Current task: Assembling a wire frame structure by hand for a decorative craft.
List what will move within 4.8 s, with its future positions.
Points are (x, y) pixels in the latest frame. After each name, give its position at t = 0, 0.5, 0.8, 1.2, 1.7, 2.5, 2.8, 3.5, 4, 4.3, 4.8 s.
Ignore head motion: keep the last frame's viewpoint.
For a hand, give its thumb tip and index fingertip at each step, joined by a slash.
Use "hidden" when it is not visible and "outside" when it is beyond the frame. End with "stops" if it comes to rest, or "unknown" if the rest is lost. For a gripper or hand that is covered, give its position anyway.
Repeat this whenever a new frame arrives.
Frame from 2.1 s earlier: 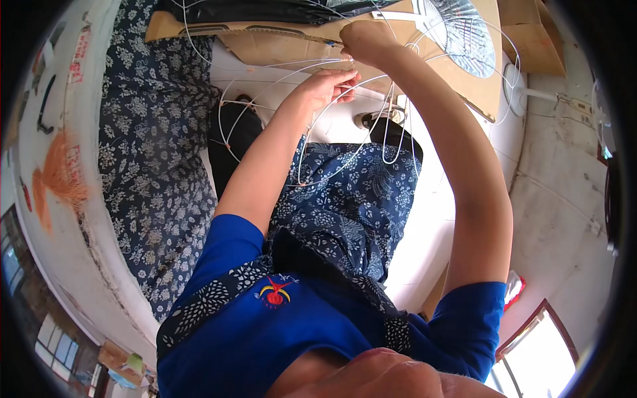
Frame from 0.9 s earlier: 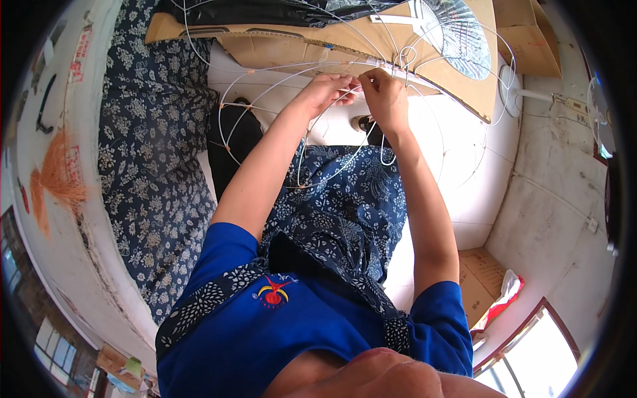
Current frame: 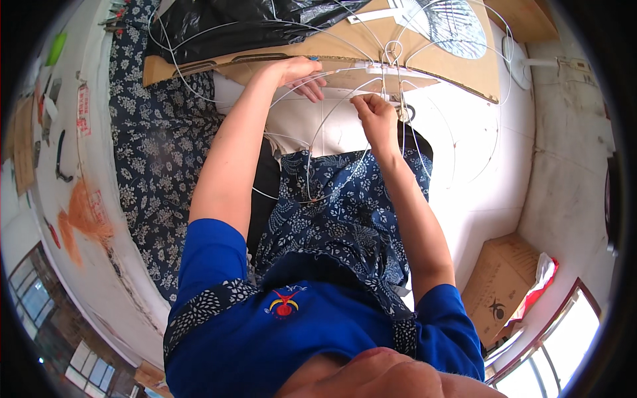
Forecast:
thin orange binding strip: hidden hidden hidden (334, 66) (336, 60) (344, 63) (345, 54) (346, 50) (339, 47) (336, 48) (332, 60)
left hand: (323, 69)/(324, 85) (327, 73)/(328, 89) (320, 71)/(317, 77) (334, 43)/(330, 50) (334, 37)/(338, 43) (337, 62)/(359, 52) (333, 56)/(348, 44) (340, 41)/(341, 31) (317, 41)/(313, 33) (320, 38)/(318, 29) (329, 84)/(328, 81)
right hand: (354, 99)/(356, 103) (349, 101)/(344, 107) (347, 103)/(345, 109) (339, 92)/(343, 95) (340, 85)/(340, 87) (346, 70)/(342, 77) (351, 63)/(346, 69) (360, 61)/(361, 59) (355, 54)/(353, 51) (346, 57)/(348, 51) (340, 59)/(344, 56)

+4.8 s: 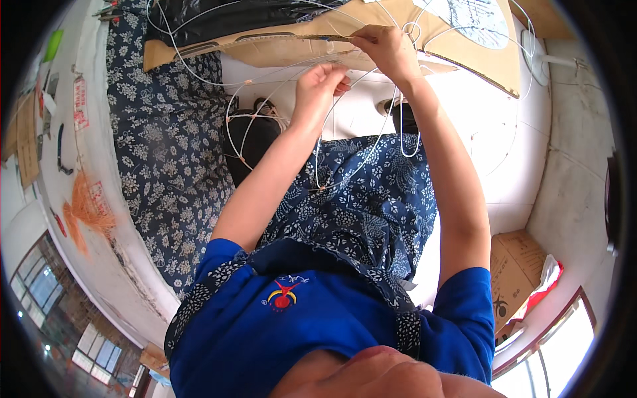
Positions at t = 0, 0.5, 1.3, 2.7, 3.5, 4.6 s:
thin orange binding strip: (344, 40) (346, 42) (345, 46) (351, 52) stops
left hand: (340, 65)/(340, 62) (341, 58)/(339, 55) (348, 56)/(351, 49) (346, 56)/(346, 49) stops
right hand: (353, 39)/(357, 36) (354, 43)/(356, 38) (350, 36)/(351, 39) (356, 42)/(358, 45) (358, 48)/(358, 48) (333, 27)/(339, 26)

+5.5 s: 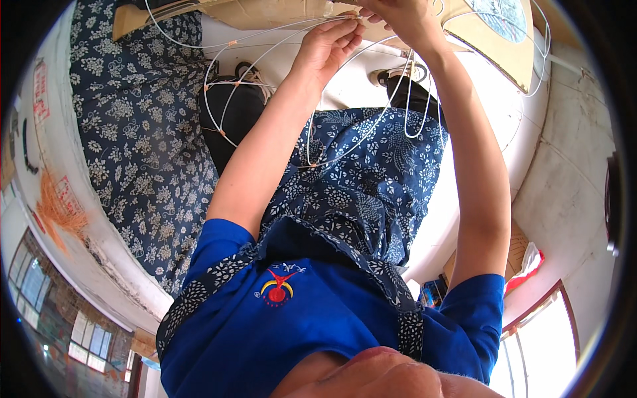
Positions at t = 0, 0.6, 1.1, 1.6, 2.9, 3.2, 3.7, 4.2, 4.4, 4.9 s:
thin orange binding strip: (358, 15) (358, 15) (356, 15) (355, 20) (369, 24) (366, 22) (358, 35) (359, 52) (373, 43) (355, 15)
right hand: outside/(365, 3) (369, 6)/(368, 10) (369, 14)/(366, 17) (365, 28)/(366, 24) (377, 29)/(377, 28) (378, 30)/(375, 26) (367, 50)/(370, 45) (366, 76)/(364, 72) (374, 60)/(374, 54) (365, 11)/(373, 11)

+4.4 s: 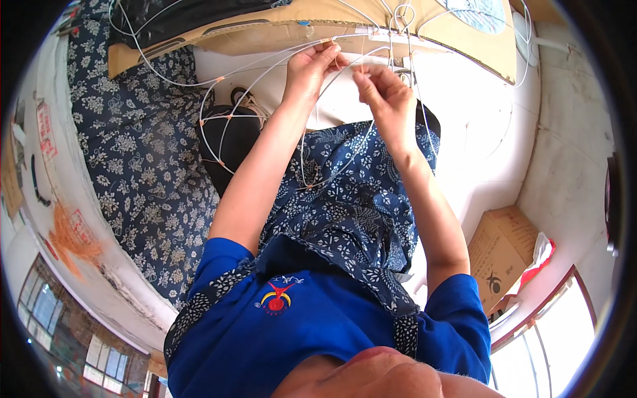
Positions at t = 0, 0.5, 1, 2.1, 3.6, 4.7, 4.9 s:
thin orange binding strip: (350, 62) (332, 35) (327, 37) (318, 31) (336, 38) (328, 45) (326, 50)
left hand: (333, 48)/(337, 48) (323, 49)/(322, 39) (319, 44)/(320, 37) (324, 44)/(324, 37) (323, 42)/(324, 36) (324, 38)/(325, 37) (327, 38)/(332, 31)
right hand: (353, 78)/(353, 72) (341, 29)/(348, 28) (339, 29)/(349, 33) (326, 26)/(334, 25) (349, 41)/(351, 42) (342, 53)/(339, 49) (330, 68)/(328, 61)

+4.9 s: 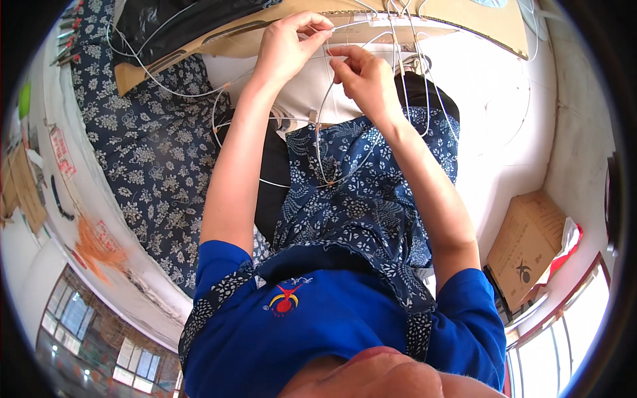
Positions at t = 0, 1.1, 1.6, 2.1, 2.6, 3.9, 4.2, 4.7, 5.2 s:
thin orange binding strip: (327, 44) (320, 20) (310, 9) (317, 20) (326, 20) (327, 24) (328, 26) (333, 34) (334, 33)
left hand: (327, 31)/(330, 24) (306, 24)/(307, 23) (302, 17)/(297, 11) (321, 34)/(319, 31) (324, 35)/(325, 30) (331, 31)/(335, 36) (333, 37)/(335, 38) (329, 40)/(334, 36) (324, 37)/(330, 38)
right hand: (334, 61)/(332, 54) (340, 27)/(344, 20) (324, 10)/(333, 7) (320, 17)/(309, 9) (331, 11)/(338, 4) (330, 16)/(337, 18) (330, 18)/(338, 19) (340, 38)/(338, 43) (349, 31)/(345, 37)

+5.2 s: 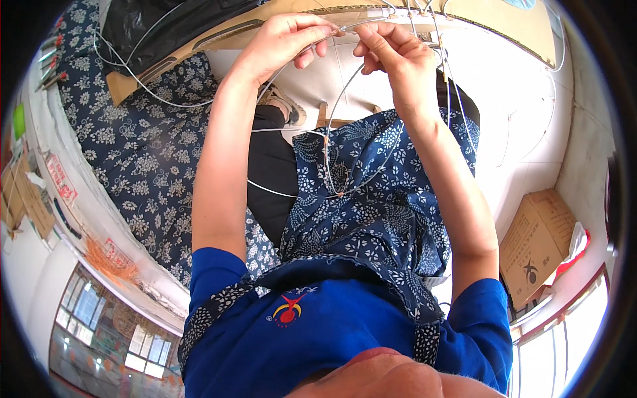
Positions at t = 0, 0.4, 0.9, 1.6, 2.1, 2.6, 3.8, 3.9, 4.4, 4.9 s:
thin orange binding strip: (344, 30) (344, 28) (334, 16) (332, 20) (334, 18) (332, 18) (323, 22) (323, 22) (347, 39) (349, 40)
right hand: (362, 29)/(357, 35) (356, 23)/(351, 27) (343, 5)/(345, 6) (340, 13)/(342, 7) (341, 12)/(343, 8) (339, 12)/(341, 9) (320, 8)/(328, 5) (321, 13)/(330, 13) (364, 52)/(361, 49) (358, 58)/(363, 57)

